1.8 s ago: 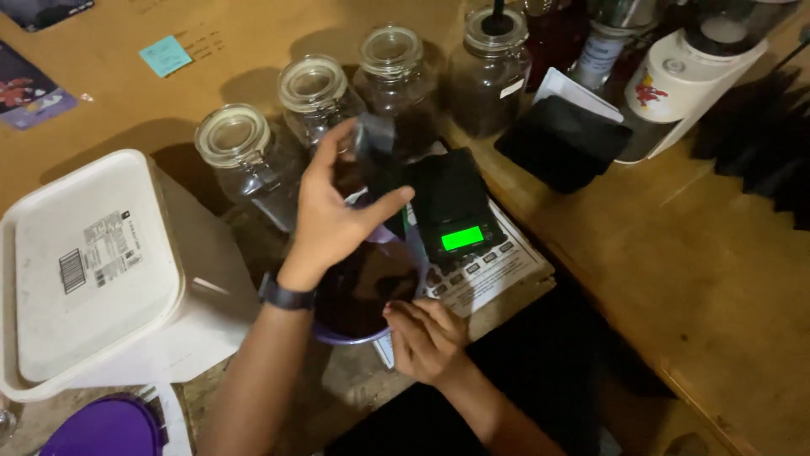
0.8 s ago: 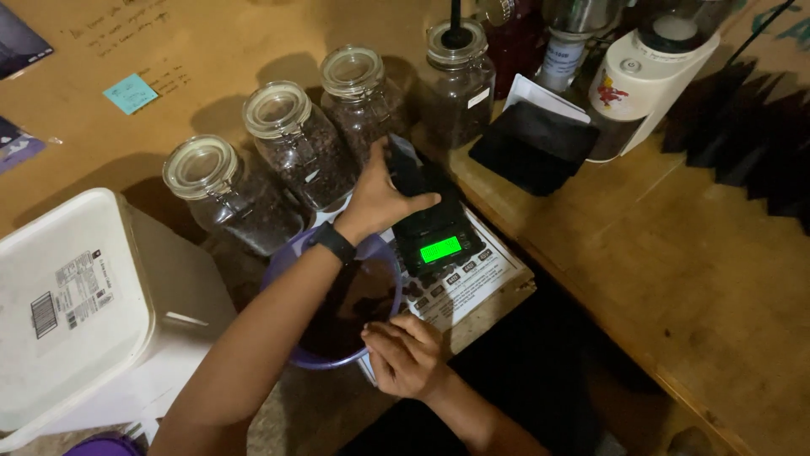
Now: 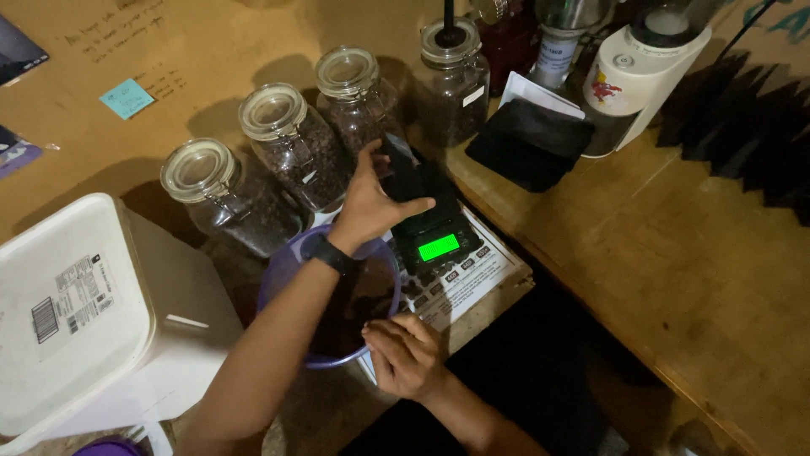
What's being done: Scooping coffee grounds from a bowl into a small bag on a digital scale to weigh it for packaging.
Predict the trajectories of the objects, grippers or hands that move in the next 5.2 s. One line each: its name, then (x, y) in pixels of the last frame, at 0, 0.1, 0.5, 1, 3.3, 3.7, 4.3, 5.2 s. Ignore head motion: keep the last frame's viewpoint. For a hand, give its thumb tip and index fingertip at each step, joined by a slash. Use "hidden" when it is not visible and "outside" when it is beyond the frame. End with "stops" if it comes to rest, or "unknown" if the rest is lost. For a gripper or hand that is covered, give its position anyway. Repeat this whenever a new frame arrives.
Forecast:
small black coffee pouch: (404, 172) (403, 171) (405, 173) (363, 139) (371, 330) (373, 331) (372, 327) (382, 341)
purple bowl of coffee grounds: (332, 298) (332, 298) (332, 298) (329, 290) (320, 250) stops
small dark spoon: (366, 308) (365, 307) (362, 309) hidden (352, 260) stops
left hand: (431, 200)/(380, 139) (431, 200)/(379, 139) (429, 197)/(385, 139) (401, 159)/(344, 102) unknown
right hand: (372, 338)/(366, 332) (373, 338)/(365, 332) (367, 349)/(364, 336) (340, 351)/(361, 319) (398, 335)/(405, 338) (398, 334)/(406, 338) (398, 319)/(396, 308) (403, 330)/(402, 310)

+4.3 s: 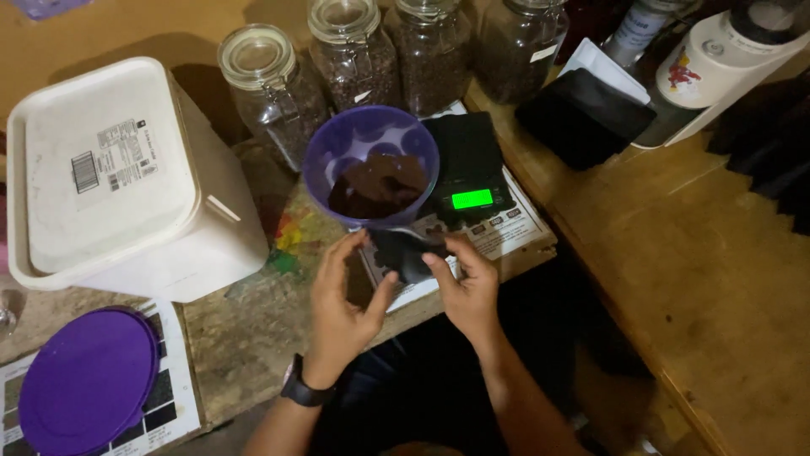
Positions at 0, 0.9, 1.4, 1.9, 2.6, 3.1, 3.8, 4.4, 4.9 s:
small black coffee pouch: (406, 253) (408, 271) (399, 263) (401, 263) (401, 264) (400, 265) (400, 261) stops
left hand: (393, 274)/(366, 234) (410, 294)/(378, 252) (401, 294)/(366, 252) (404, 296)/(372, 253) (414, 296)/(374, 250) stops
right hand: (429, 253)/(429, 242) (431, 265)/(432, 247) (409, 270)/(415, 250) (411, 271)/(420, 249) (408, 270)/(424, 240) (405, 272)/(417, 247) (403, 271)/(424, 227) (404, 274)/(436, 228) (405, 275)/(442, 231)

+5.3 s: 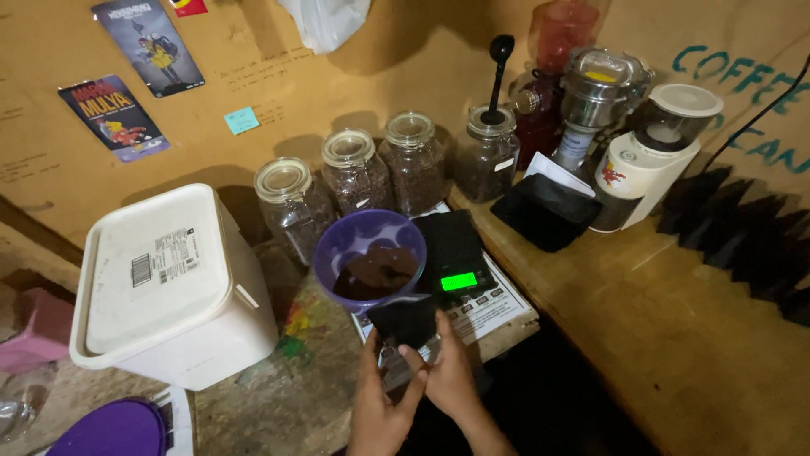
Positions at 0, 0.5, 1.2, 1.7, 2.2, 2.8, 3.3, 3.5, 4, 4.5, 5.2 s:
small black coffee pouch: (404, 329) (413, 333) (437, 327) (432, 331) (431, 328) (423, 337) (425, 341) (415, 344) (423, 341) (432, 335) (431, 336)
left hand: (422, 372)/(374, 328) (413, 335)/(401, 299) (427, 324)/(420, 337) (419, 328)/(401, 337) (412, 327)/(396, 334) (396, 336)/(383, 331) (405, 331)/(391, 339) (389, 335)/(376, 335) (405, 329)/(388, 336) (411, 332)/(401, 338) (401, 325)/(389, 327)
right hand: (403, 349)/(434, 309) (432, 326)/(429, 319) (443, 325)/(439, 322) (443, 330)/(443, 324) (442, 329)/(441, 327) (437, 335)/(437, 333) (442, 336)/(441, 333) (439, 337)/(439, 334) (442, 334)/(443, 326) (445, 332)/(444, 330) (453, 330)/(453, 331)

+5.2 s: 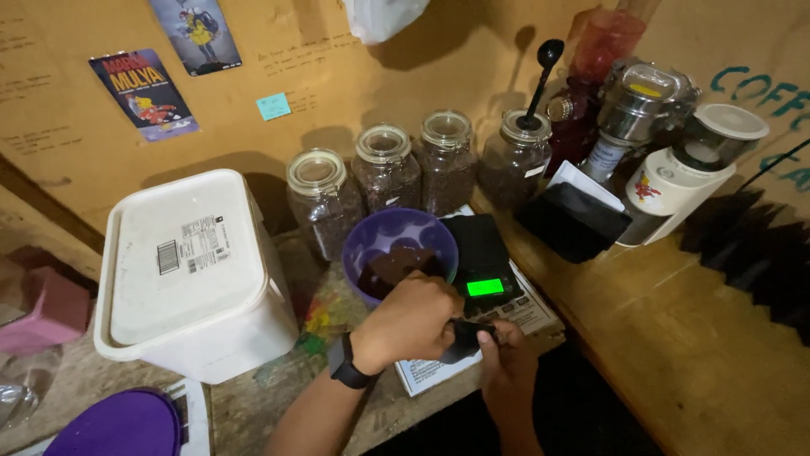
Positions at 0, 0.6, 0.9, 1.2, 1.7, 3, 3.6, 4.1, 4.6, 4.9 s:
small black coffee pouch: (464, 339) (467, 339) (467, 339) (472, 337) (471, 337) (478, 344) (470, 340) (473, 340) (472, 343) (480, 344)
left hand: (437, 327)/(427, 328) (437, 321)/(426, 327) (437, 321)/(430, 323) (435, 319)/(429, 320) (437, 315)/(428, 321) (472, 336)/(464, 335) (471, 333)/(452, 336) (471, 334)/(456, 335) (460, 331)/(447, 329) (456, 319)/(439, 323)
right hand: (485, 333)/(484, 334) (492, 333)/(490, 331) (497, 332)/(497, 331) (501, 332)/(500, 328) (502, 332)/(504, 328) (495, 336)/(490, 335) (489, 338)/(488, 332) (491, 337)/(488, 329) (505, 339)/(501, 338) (516, 340)/(516, 334)

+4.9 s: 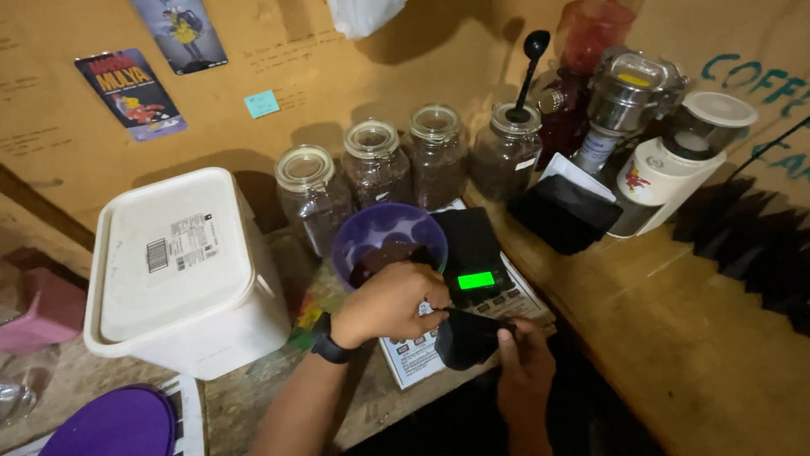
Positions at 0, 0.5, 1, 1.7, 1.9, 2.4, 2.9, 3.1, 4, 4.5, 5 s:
small black coffee pouch: (470, 338) (479, 339) (493, 356) (478, 358) (490, 355) (469, 328) (567, 314) (646, 325) outside outside outside
left hand: (443, 314)/(426, 318) (469, 326)/(456, 329) (462, 334)/(457, 336) (443, 328)/(445, 329) (473, 326)/(471, 327) (503, 438)/outside (545, 350)/(536, 326) (549, 337)/(545, 339) (714, 422)/(725, 411) (754, 433)/(771, 417) (750, 432)/(781, 407)
right hand: (506, 333)/(507, 328) (479, 330)/(476, 324) (491, 339)/(495, 346) (480, 341)/(485, 342) (483, 341)/(488, 342) (499, 343)/(505, 336) (532, 351)/(535, 347) (574, 354)/(571, 352) (742, 414)/(809, 402) (759, 421)/outside (795, 418)/outside

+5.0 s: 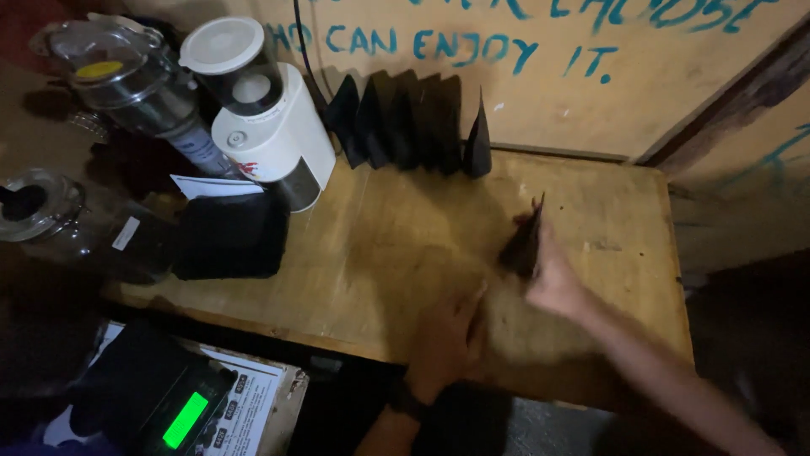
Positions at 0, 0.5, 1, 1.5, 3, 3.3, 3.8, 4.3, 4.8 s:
small black coffee pouch: (524, 243) (521, 153) (513, 146) (512, 149) (367, 324) (367, 324) hidden hidden hidden
left hand: (483, 323)/(485, 282) (485, 326)/(480, 295) (485, 325)/(481, 291) (485, 327)/(481, 294) (336, 426)/(327, 353) outside/(265, 412) outside outside outside
right hand: (500, 277)/(529, 208) (507, 184)/(527, 123) (497, 177)/(516, 113) (495, 183)/(514, 118) (350, 360)/(359, 329) outside/(245, 409) (325, 382)/(301, 384) outside/(206, 424) (238, 262)/(231, 224)

